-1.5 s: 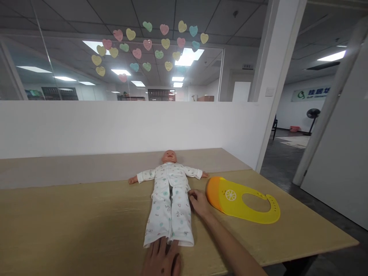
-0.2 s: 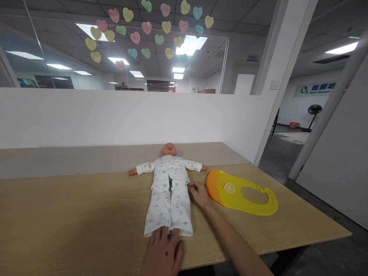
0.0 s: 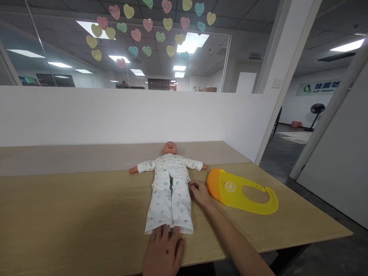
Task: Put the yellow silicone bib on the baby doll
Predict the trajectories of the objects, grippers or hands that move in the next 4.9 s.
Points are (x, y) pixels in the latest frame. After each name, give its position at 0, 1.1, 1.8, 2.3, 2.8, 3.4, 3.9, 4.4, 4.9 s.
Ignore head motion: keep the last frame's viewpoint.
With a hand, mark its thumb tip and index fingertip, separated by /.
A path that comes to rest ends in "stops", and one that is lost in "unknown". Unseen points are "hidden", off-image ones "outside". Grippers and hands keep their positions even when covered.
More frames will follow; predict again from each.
left hand: (179, 244)/(179, 228) (149, 193)/(151, 187) (151, 184)/(152, 182) (148, 186)/(147, 187) (152, 246)/(149, 259) (170, 251)/(178, 233) (170, 252)/(179, 230) (175, 249)/(175, 230) (178, 253)/(180, 231)
right hand: (192, 187)/(189, 186) (189, 183)/(187, 184) (186, 181)/(184, 182) (189, 184)/(190, 184) (190, 186)/(190, 185) (190, 186)/(190, 186) (191, 187)/(190, 187) (192, 188)/(190, 188) (257, 199)/(257, 197)

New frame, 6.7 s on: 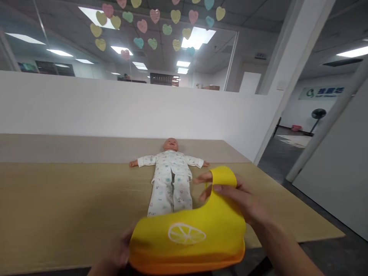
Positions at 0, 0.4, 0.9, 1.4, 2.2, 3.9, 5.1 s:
yellow silicone bib with orange pocket: (190, 234) (176, 165) (169, 158) (169, 164) (173, 166) (174, 171) (175, 170)
baby doll in white pajamas: (172, 172) (172, 172) (172, 172) (172, 172) (172, 163) (172, 170) (172, 167)
left hand: (143, 216)/(156, 214) (160, 156)/(161, 152) (162, 139)/(161, 142) (164, 146)/(164, 147) (162, 144)/(166, 142) (163, 150)/(161, 144) (164, 146)/(164, 147)
right hand: (212, 184)/(200, 177) (195, 125)/(189, 132) (181, 133)/(180, 136) (179, 143)/(179, 144) (175, 147)/(173, 147) unknown

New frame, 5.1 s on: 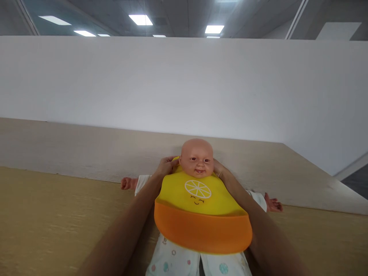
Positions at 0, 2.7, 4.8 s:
left hand: (184, 160)/(182, 160) (184, 165)/(176, 168) (184, 154)/(183, 157)

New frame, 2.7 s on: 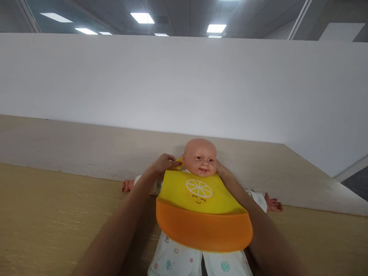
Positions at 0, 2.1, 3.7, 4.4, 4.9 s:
yellow silicone bib with orange pocket: (200, 196) (199, 197) (196, 194) (196, 191) (196, 190)
baby doll in white pajamas: (201, 254) (202, 253) (201, 244) (202, 241) (202, 241)
left hand: (185, 164)/(177, 167) (186, 153)/(185, 156) (174, 147)/(189, 154) (178, 148)/(188, 159) (179, 151)/(185, 160)
right hand: (201, 159)/(200, 160) (206, 158)/(204, 158) (208, 159)/(205, 161) (207, 164)/(202, 163) (207, 164)/(204, 164)

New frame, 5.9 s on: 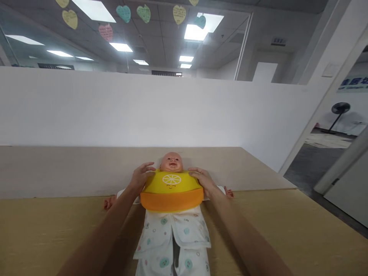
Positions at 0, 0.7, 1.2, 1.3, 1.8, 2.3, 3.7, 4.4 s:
left hand: (157, 173)/(154, 165) (152, 178)/(154, 176) (162, 209)/(166, 202) (161, 209)/(166, 201) (163, 208)/(168, 201) (161, 206)/(166, 198) (153, 172)/(153, 171) (157, 203)/(157, 192)
right hand: (190, 175)/(189, 170) (189, 175)/(187, 172) (190, 176)/(187, 173) (190, 175)/(187, 173) (189, 177)/(186, 173) (187, 177)/(184, 176) (189, 175)/(189, 170) (201, 171)/(198, 169)

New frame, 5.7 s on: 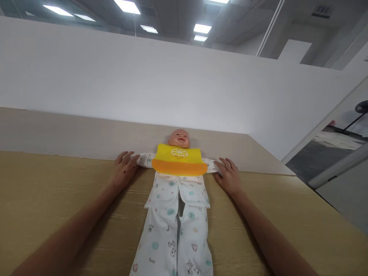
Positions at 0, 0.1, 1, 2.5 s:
left hand: (137, 165)/(139, 157) (139, 168)/(139, 159) outside outside
right hand: (218, 173)/(215, 163) (218, 176)/(216, 165) (218, 234)/(213, 215) (220, 230)/(214, 218)

